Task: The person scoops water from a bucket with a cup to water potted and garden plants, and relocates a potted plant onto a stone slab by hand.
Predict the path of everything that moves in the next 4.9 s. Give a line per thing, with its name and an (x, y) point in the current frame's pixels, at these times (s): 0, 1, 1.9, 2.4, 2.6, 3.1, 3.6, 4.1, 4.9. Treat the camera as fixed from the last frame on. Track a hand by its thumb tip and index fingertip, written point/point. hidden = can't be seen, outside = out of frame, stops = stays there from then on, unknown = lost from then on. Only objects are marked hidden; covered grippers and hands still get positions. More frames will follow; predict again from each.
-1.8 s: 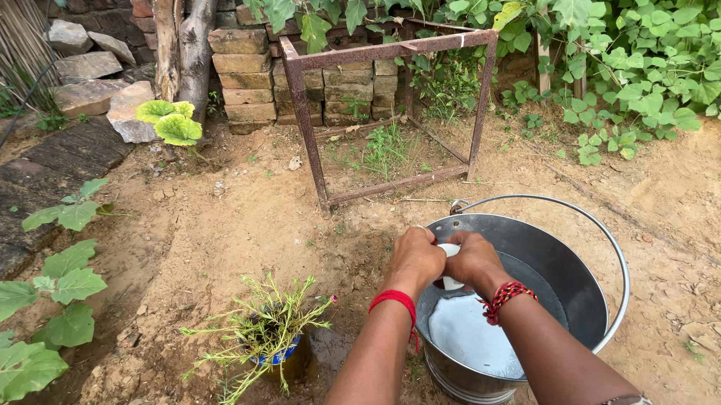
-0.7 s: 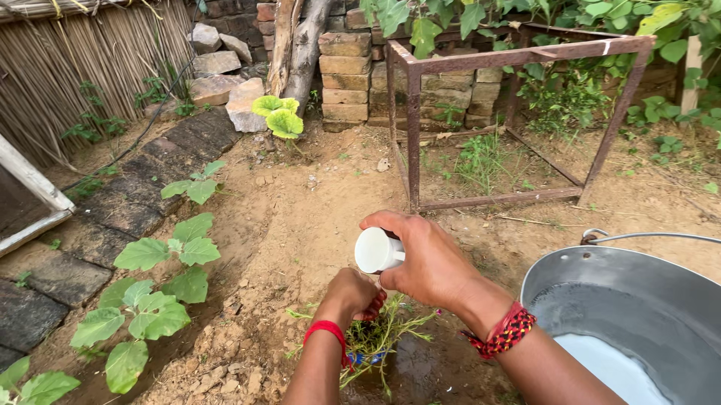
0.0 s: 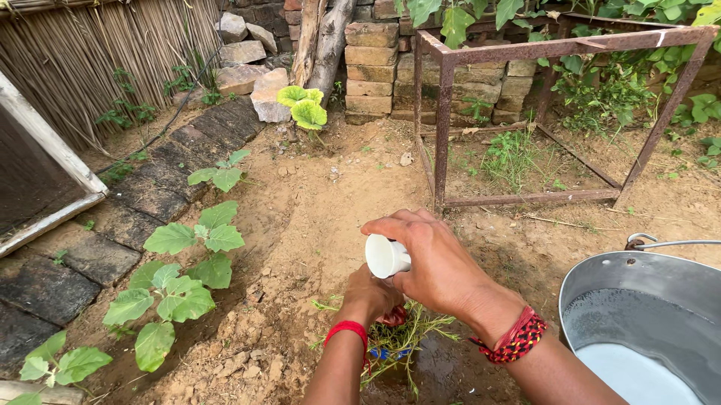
small brown and white cup: (388, 255) (382, 257) (379, 257) (375, 257) (373, 261) (372, 262) (406, 233) (556, 245) (580, 352)
left hand: (406, 293)/(397, 272) (382, 275)/(377, 272) (377, 287)/(368, 287) (399, 281)/(397, 286) (388, 298)/(389, 290) (386, 281)/(377, 274) (399, 259)/(394, 261) (509, 237)/(503, 234) (578, 311)/(585, 300)
right hand: (397, 276)/(364, 226) (398, 276)/(363, 231) (399, 274)/(356, 232) (389, 270)/(352, 232) (392, 273)/(349, 235) (395, 270)/(348, 236) (405, 263)/(395, 202) (545, 258)/(543, 230) (557, 345)/(573, 334)

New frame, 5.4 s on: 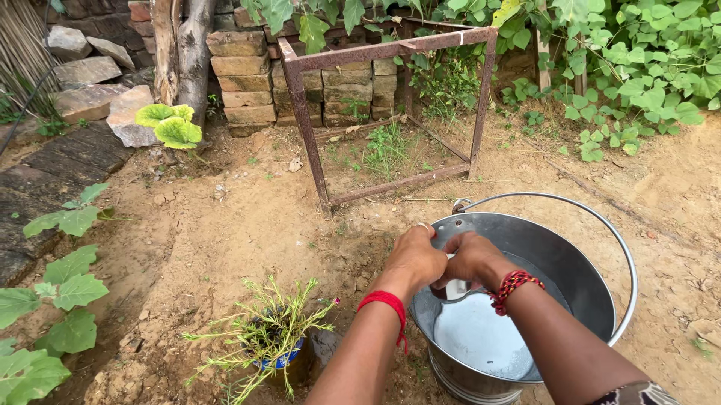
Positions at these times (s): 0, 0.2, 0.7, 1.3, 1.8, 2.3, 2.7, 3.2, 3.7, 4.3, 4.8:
small brown and white cup: (454, 286) (449, 256) (339, 207) (262, 248) (284, 267) (274, 272) (262, 261) (260, 245) (244, 236) (251, 253) (238, 248)
left hand: (438, 271)/(431, 234) (429, 253)/(412, 212) (365, 240)/(350, 204) (289, 271)/(269, 236) (304, 292)/(281, 258) (289, 298)/(268, 263) (275, 285)/(253, 248) (268, 273)/(247, 226) (260, 264)/(234, 223) (255, 280)/(243, 235) (251, 274)/(225, 229)
right hand: (438, 285)/(447, 257) (441, 268)/(446, 243) (331, 226)/(333, 185) (242, 250)/(245, 243) (317, 286)/(331, 265) (299, 304)/(303, 294) (281, 299)/(293, 288) (279, 287)/(280, 292) (269, 268)/(273, 275) (274, 296)/(272, 294) (268, 282)/(262, 287)

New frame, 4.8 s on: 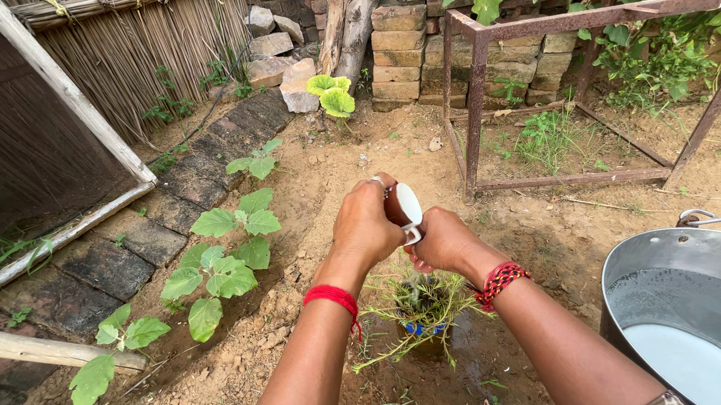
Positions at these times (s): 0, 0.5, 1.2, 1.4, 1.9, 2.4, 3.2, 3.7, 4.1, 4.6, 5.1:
small brown and white cup: (403, 208) (388, 184) (405, 208) (410, 209) (431, 238) (422, 245) (426, 243) (435, 250) (455, 262) (495, 322) (488, 328)
left hand: (412, 235)/(393, 188) (412, 203)/(389, 175) (420, 233)/(408, 198) (403, 231)/(408, 193) (401, 240)/(412, 241) (416, 254)/(425, 256) (417, 256)/(427, 261) (400, 251)/(417, 253) (430, 222)/(433, 243) (515, 280)/(507, 277) (499, 300)/(499, 301)
right hand: (415, 247)/(410, 251) (425, 205)/(411, 194) (423, 225)/(424, 234) (428, 207)/(437, 221) (423, 216)/(453, 226) (414, 246)/(432, 238) (419, 231)/(444, 226) (442, 224)/(456, 244) (472, 246)/(471, 259) (500, 307)/(502, 315) (491, 313)/(493, 316)

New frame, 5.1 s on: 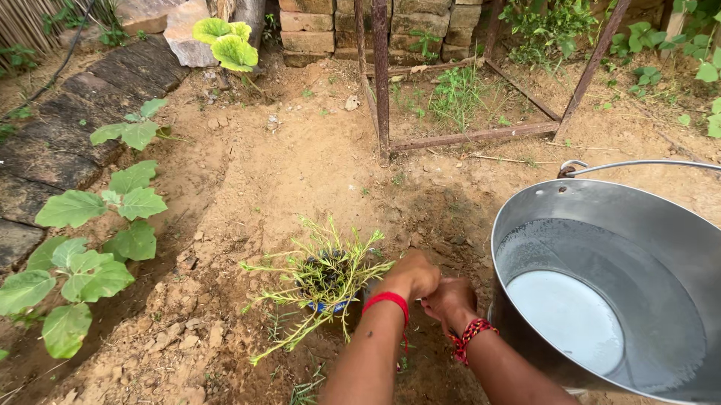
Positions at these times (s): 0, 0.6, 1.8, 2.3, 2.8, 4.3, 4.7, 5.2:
left hand: (429, 280)/(430, 279) (434, 276)/(423, 276) (312, 312)/(294, 288) (326, 321)/(308, 293) (328, 324)/(298, 294) outside unknown
right hand: (422, 290)/(425, 292) (418, 289)/(422, 283) (336, 327)/(340, 291) (345, 327)/(349, 298) (345, 331)/(353, 295) outside unknown

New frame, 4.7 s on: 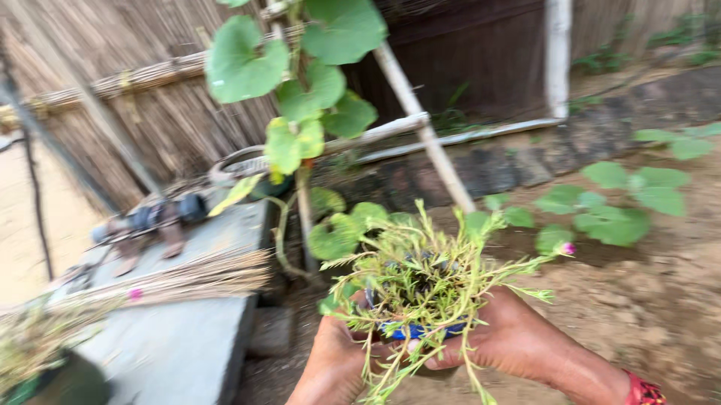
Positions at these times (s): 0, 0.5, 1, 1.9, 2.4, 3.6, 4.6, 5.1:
blue-rimmed pot with flowering plant: (419, 306) (173, 374) (126, 377) (130, 373) (126, 376) (138, 369) stops
green-rimmed pot with plant: (45, 371) (45, 371) (45, 371) (45, 371) (29, 382) (30, 403) outside outside
left hand: (414, 346)/(398, 285) outside/(151, 371) outside/(115, 375) outside (81, 384)/(15, 394) outside outside outside
right hand: (434, 361)/(413, 297) outside/(171, 359) outside/(123, 369) outside/(156, 341) outside/(156, 350) outside/(169, 345) outside/(164, 361) outside/(178, 341)

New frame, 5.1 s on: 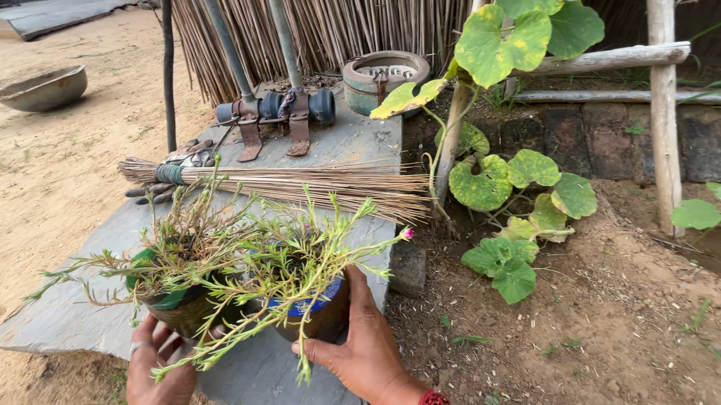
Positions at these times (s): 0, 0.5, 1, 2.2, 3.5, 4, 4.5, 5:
blue-rimmed pot with flowering plant: (306, 287) (301, 288) (293, 288) (290, 291) hidden hidden hidden hidden
left hand: (211, 338)/(162, 314) (290, 331)/(260, 291) (279, 334)/(265, 283) (270, 336)/(251, 297) outside outside outside outside
right hand: (297, 346)/(347, 259) (307, 343)/(350, 264) (309, 336)/(350, 264) (328, 327)/(341, 264) outside outside outside outside

